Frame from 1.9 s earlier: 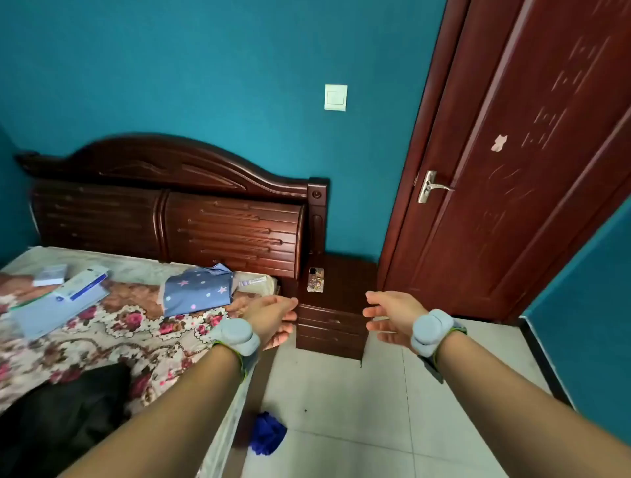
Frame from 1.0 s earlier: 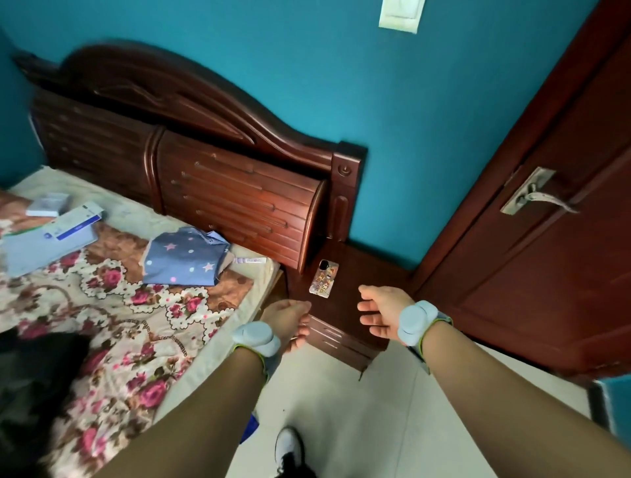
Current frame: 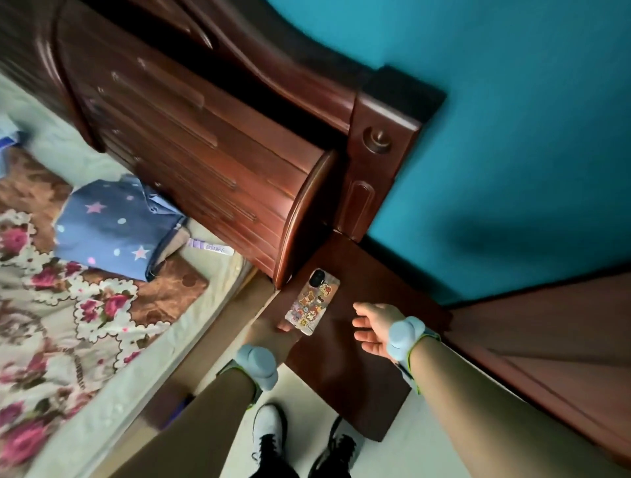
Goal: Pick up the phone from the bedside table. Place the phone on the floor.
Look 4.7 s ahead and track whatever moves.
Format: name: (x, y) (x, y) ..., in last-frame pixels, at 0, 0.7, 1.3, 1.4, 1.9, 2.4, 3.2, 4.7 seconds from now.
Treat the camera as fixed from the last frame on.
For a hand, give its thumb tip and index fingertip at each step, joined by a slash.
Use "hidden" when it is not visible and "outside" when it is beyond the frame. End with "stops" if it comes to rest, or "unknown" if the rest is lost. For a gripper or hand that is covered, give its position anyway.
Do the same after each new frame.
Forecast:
phone in cartoon sticker case: (313, 302) (313, 302) (323, 307) (330, 312) (396, 340) (503, 395) hidden hidden
left hand: (294, 328)/(289, 334) (326, 334)/(294, 306) (323, 341)/(302, 308) (330, 346)/(310, 310) (373, 384)/(370, 321) (468, 464)/(492, 352) unknown
right hand: (354, 303)/(355, 311) (343, 282)/(342, 281) (343, 292)/(345, 298) (353, 291)/(354, 297) (416, 306)/(409, 316) (544, 356)/(514, 362) unknown

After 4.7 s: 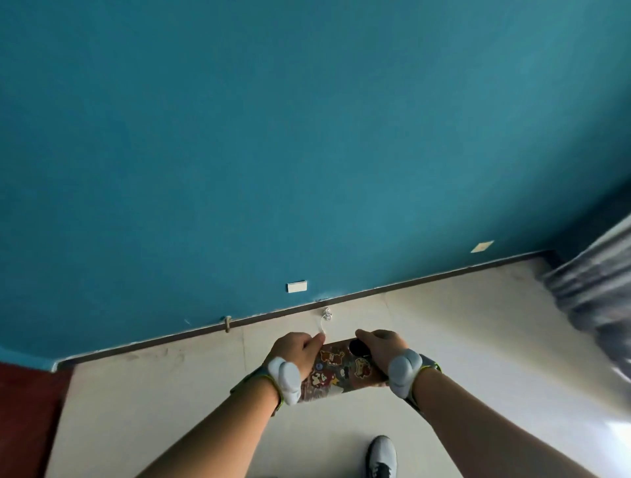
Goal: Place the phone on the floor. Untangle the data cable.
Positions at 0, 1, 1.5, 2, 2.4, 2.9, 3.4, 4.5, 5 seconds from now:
phone in cartoon sticker case: (338, 368) (351, 300) (348, 326) (347, 342) (345, 344) stops
left hand: (321, 332)/(308, 359) (335, 284)/(331, 300) (333, 314)/(332, 328) (337, 337)/(337, 342) (334, 340)/(332, 341) (332, 342)/(329, 341) (332, 344)/(328, 342) (334, 316)/(327, 319) (339, 321)/(337, 322)
right hand: (355, 333)/(356, 345) (359, 283)/(360, 293) (350, 311)/(353, 318) (349, 325)/(352, 331) (351, 333)/(354, 335) (349, 335)/(353, 339) (351, 338)/(356, 338) (343, 323)/(346, 325) (340, 316)/(340, 318)

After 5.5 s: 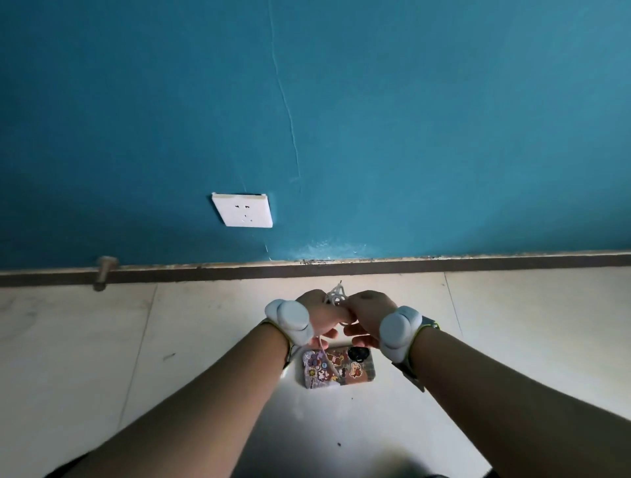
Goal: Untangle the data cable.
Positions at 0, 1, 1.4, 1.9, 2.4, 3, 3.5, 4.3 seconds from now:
white data cable: (335, 298) (325, 296) (327, 291) (333, 284) (338, 270) (333, 276) (336, 277) (342, 261)
left hand: (354, 318)/(346, 318) (345, 319)/(346, 318) (348, 315)/(346, 317) (306, 294)/(326, 283) (320, 282)/(324, 275) (321, 267)/(329, 259) (323, 265)/(335, 258) (322, 274)/(329, 267)
right hand: (343, 307)/(343, 311) (330, 305)/(326, 310) (331, 301)/(325, 305) (331, 282)/(331, 284) (332, 270)/(334, 274) (325, 276)/(331, 269) (328, 280)/(333, 258) (342, 262)/(345, 245)

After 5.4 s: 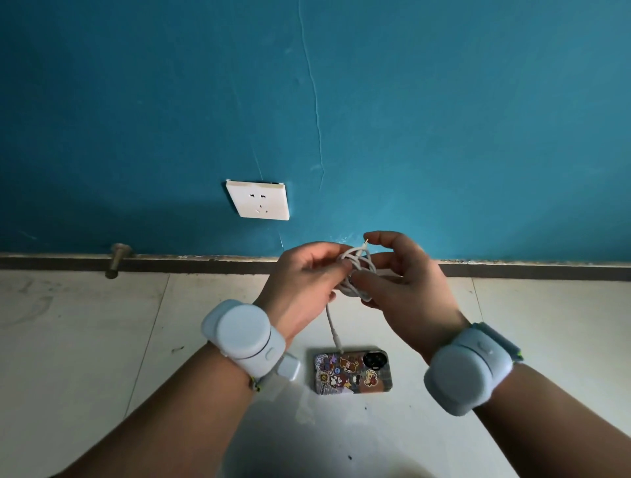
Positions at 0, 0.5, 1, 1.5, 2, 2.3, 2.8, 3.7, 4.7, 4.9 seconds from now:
white data cable: (356, 272) (360, 286) (358, 291) (352, 291) (336, 258) (333, 249) (345, 259) (341, 251) (341, 285) (343, 282)
left hand: (349, 261)/(358, 254) (352, 269)/(360, 271) (355, 281)/(362, 279) (345, 283)/(352, 278) (327, 261)/(342, 253) (325, 251)/(336, 246) (346, 260)/(347, 254) (332, 254)/(335, 248) (338, 279)/(340, 270) (346, 280)/(347, 271)
right hand: (355, 275)/(361, 239) (359, 280)/(360, 252) (363, 281)/(362, 273) (356, 282)/(356, 261) (354, 279)/(353, 281) (349, 286)/(353, 286) (358, 287)/(375, 266) (344, 282)/(355, 280) (350, 284)/(344, 276) (351, 295)/(339, 288)

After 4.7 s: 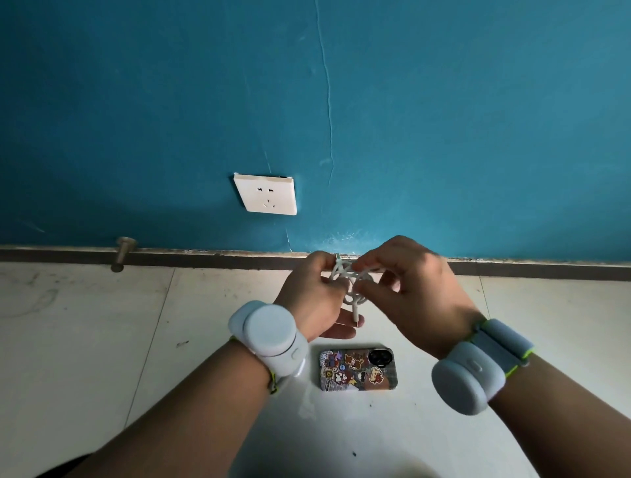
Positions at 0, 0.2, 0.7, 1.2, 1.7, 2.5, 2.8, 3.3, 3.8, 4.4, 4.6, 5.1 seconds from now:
white data cable: (351, 282) (352, 279) (354, 265) (351, 269) (347, 264) (350, 268) (347, 248) (345, 242) (353, 241) (349, 257) (349, 264) (354, 285)
left hand: (347, 276)/(349, 267) (356, 277)/(356, 267) (362, 277)/(360, 277) (349, 299)/(353, 273) (346, 294)/(346, 272) (340, 284)/(354, 271) (342, 260)/(355, 251) (337, 255)/(359, 251) (339, 253)/(360, 257) (347, 247)/(347, 246) (341, 253)/(348, 254) (362, 253)/(357, 277)
right hand: (361, 281)/(355, 272) (361, 292)/(349, 284) (365, 276)/(367, 276) (355, 286)/(352, 292) (358, 281)/(357, 284) (377, 260)/(372, 271) (405, 229)/(400, 237) (395, 229)/(384, 237) (351, 281)/(352, 262) (354, 266)/(351, 276) (362, 281)/(347, 279) (355, 268)/(356, 293)

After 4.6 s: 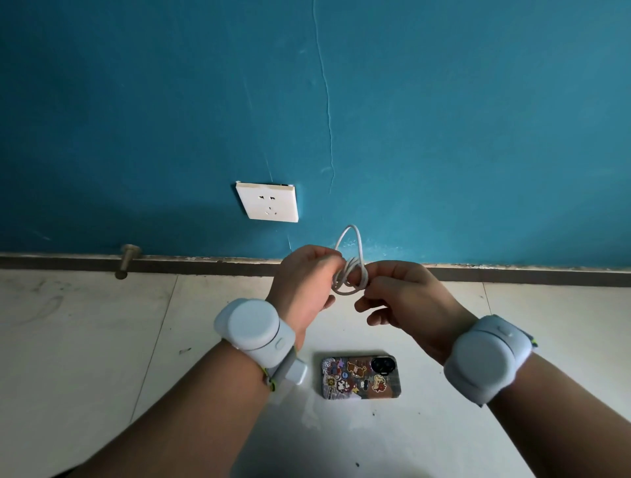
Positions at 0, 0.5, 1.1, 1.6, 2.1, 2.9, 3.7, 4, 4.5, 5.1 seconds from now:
white data cable: (349, 271) (354, 292) (357, 289) (360, 263) (366, 288) (362, 267) (347, 250) (344, 244) (346, 243) (353, 240)
left hand: (342, 260)/(349, 260) (362, 260)/(358, 284) (342, 258)/(355, 269) (329, 250)/(342, 249) (350, 263)/(372, 266) (342, 261)/(363, 251) (333, 245)/(343, 231) (328, 243)/(342, 228) (335, 241)/(348, 225) (339, 237)/(354, 223)
right hand: (363, 288)/(348, 285) (356, 275)/(356, 300) (354, 271)/(355, 268) (393, 225)/(387, 228) (365, 267)/(353, 261) (365, 252)/(358, 248) (378, 260)/(388, 218) (383, 263)/(368, 253) (349, 276)/(351, 280) (355, 273)/(357, 285)

